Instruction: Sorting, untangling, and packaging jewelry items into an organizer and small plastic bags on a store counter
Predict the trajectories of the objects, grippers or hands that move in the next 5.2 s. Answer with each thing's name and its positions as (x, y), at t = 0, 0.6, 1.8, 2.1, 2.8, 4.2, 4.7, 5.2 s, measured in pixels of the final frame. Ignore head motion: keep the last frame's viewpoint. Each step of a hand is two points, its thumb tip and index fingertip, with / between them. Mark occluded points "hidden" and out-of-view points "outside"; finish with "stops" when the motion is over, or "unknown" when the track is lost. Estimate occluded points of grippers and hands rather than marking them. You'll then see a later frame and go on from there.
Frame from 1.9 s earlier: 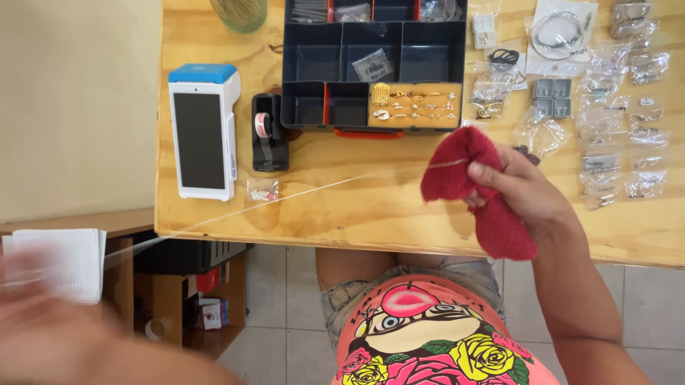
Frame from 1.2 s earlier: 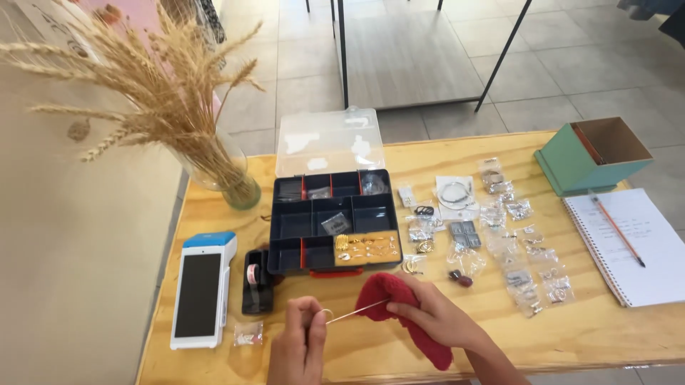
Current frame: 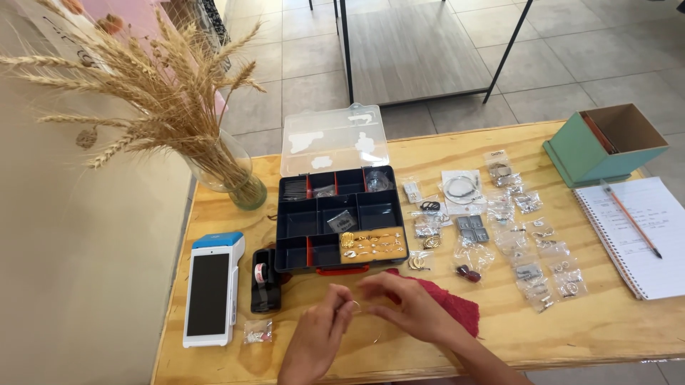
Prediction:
thin chain necklace: (355, 307) (369, 303) (356, 316) (355, 324) (339, 308) (334, 309) (328, 313) (333, 316)
left hand: (352, 303)/(348, 307) (339, 289)/(340, 278) (344, 328)/(353, 336) (346, 329)/(354, 337) (343, 318)/(346, 307) (337, 317)/(343, 305) (332, 323)/(337, 312) (338, 327)/(341, 317)
right hand: (366, 309)/(358, 286) (375, 293)/(371, 290) (367, 304)/(375, 306) (362, 322)/(375, 322) (350, 334)/(362, 334) (345, 331)/(356, 333) (338, 328)/(344, 335) (343, 331)/(353, 333)

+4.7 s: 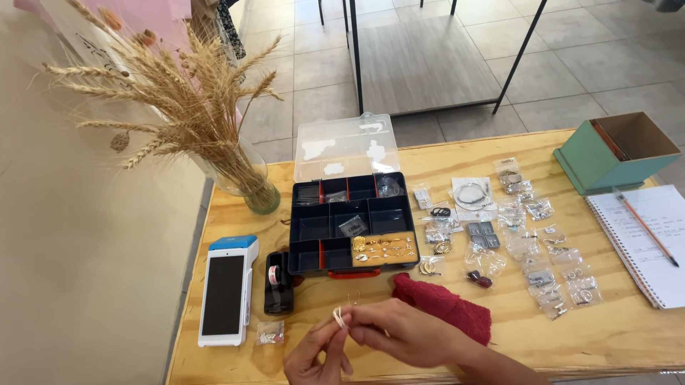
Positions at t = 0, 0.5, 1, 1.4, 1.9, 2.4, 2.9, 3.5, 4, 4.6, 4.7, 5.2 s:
thin chain necklace: (339, 318) (344, 321) (349, 339) (375, 338) (370, 324) (356, 311) (361, 322) (362, 313) (364, 323) (366, 316) (364, 317) (374, 312)
left hand: (343, 328)/(347, 318) (348, 332)/(352, 322) (348, 349)/(353, 341) (378, 347)/(381, 344) (372, 336)/(379, 330) (359, 323)/(365, 314) (364, 334)/(369, 328) (363, 323)/(365, 317) (358, 325)/(368, 331) (364, 320)/(368, 320) (368, 322)/(369, 318) (373, 318)/(371, 308)
right hand: (349, 333)/(355, 340) (353, 336)/(363, 338) (358, 316)/(369, 324) (371, 316)/(385, 326) (377, 329)/(396, 335) (372, 341)/(383, 342) (372, 325)/(376, 335) (379, 326)/(377, 309) (360, 334)/(356, 337) (370, 319)/(367, 323) (373, 316)/(370, 320) (377, 313)/(382, 306)

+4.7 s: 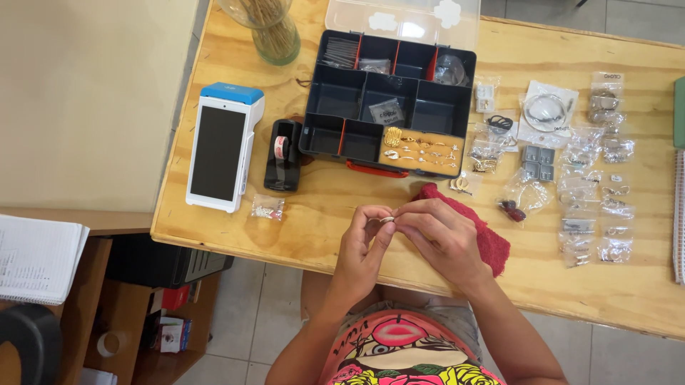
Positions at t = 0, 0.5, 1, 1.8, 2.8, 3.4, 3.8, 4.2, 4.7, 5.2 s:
thin chain necklace: (386, 219) (399, 218) (437, 217) (445, 229) (412, 224) (414, 232) (418, 238) (413, 226) (453, 195) (397, 146)
small clear bag with black writing: (386, 111) (386, 111) (391, 106) hidden (417, 174) (401, 204) (402, 197) (400, 186) (397, 153) (394, 156)
left hand: (389, 224)/(390, 219) (397, 223)/(398, 212) (403, 120)/(405, 117) (402, 72)/(402, 66) (398, 195)/(368, 173) (403, 197)/(393, 195) (389, 185)/(388, 192) (395, 192)/(392, 196) (398, 183)/(392, 160) (386, 186)/(369, 202)
right hand: (399, 222)/(395, 225) (402, 218)/(411, 213) (447, 212)/(451, 205) (463, 231)/(467, 228) (421, 228)/(421, 226) (415, 239)/(411, 239) (415, 246)/(411, 250) (411, 232)/(404, 234) (462, 194)/(458, 205) (385, 157)/(391, 152)

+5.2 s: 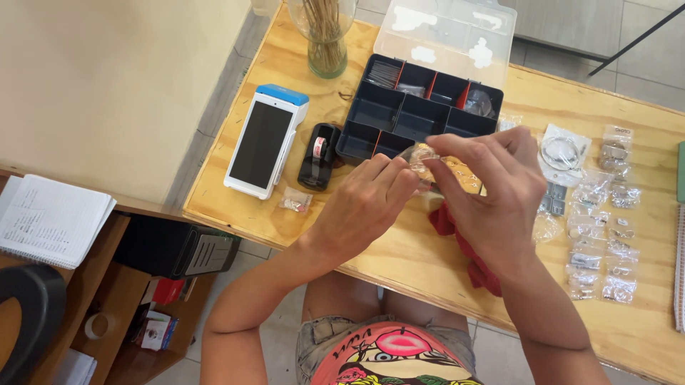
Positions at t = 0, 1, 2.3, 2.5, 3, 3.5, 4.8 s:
thin chain necklace: (425, 157) (419, 205) (317, 213) stops
small clear bag with black writing: (422, 166) (414, 199) (317, 210) stops
small clear bag with silver jewelry: (412, 90) (412, 90) (412, 90) (412, 90) hidden hidden (402, 223)
left hand: (420, 180)/(402, 193) (374, 206)/(373, 180) (305, 209)/(299, 210) (312, 228)/(307, 234) unknown
right hand: (426, 151)/(433, 147) (432, 194)/(421, 189) (446, 162)/(446, 157) (432, 97)/(429, 96) (393, 91)/(392, 86) (399, 81)/(402, 73) (416, 220)/(408, 215)

